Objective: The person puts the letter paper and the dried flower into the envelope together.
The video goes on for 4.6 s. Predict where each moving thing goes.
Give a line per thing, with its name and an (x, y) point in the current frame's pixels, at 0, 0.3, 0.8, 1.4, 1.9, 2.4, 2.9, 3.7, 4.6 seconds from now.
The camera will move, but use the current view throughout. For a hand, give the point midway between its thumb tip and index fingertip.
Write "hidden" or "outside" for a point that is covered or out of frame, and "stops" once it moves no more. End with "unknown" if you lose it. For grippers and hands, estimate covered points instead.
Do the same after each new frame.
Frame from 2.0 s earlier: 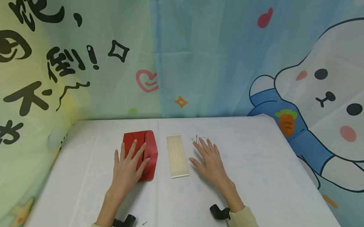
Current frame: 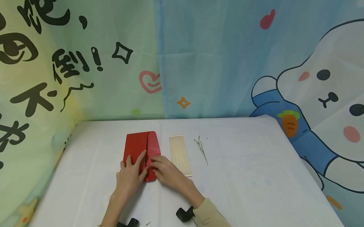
folded cream letter paper: (180, 156) (180, 156) (180, 156) (180, 156) (180, 156) (180, 156) (178, 156) (177, 158) (173, 159)
left hand: (155, 158) (156, 161) (158, 167) stops
right hand: (161, 165) (161, 167) (161, 167) (161, 168) (179, 157) (188, 158) (188, 160) (191, 156) (187, 158)

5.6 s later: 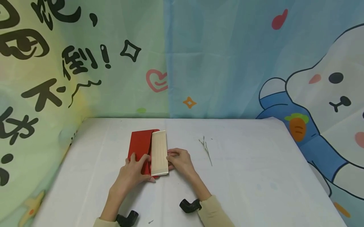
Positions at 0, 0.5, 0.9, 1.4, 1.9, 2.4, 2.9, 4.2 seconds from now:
folded cream letter paper: (159, 153) (154, 153) (153, 153) (151, 152) stops
right hand: (175, 153) (169, 154) (165, 155) (161, 156) (160, 156) (170, 156) (193, 152) (213, 150)

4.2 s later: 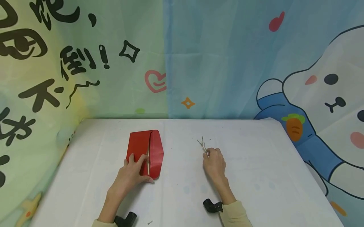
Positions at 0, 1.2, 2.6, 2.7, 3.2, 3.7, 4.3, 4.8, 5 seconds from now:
dried flower sprig: (205, 149) (198, 151) (160, 155) (157, 155) (153, 155) (149, 152) hidden hidden hidden
right hand: (212, 151) (205, 154) (170, 156) (168, 157) (164, 157) (158, 154) (156, 153) (161, 153) (168, 153)

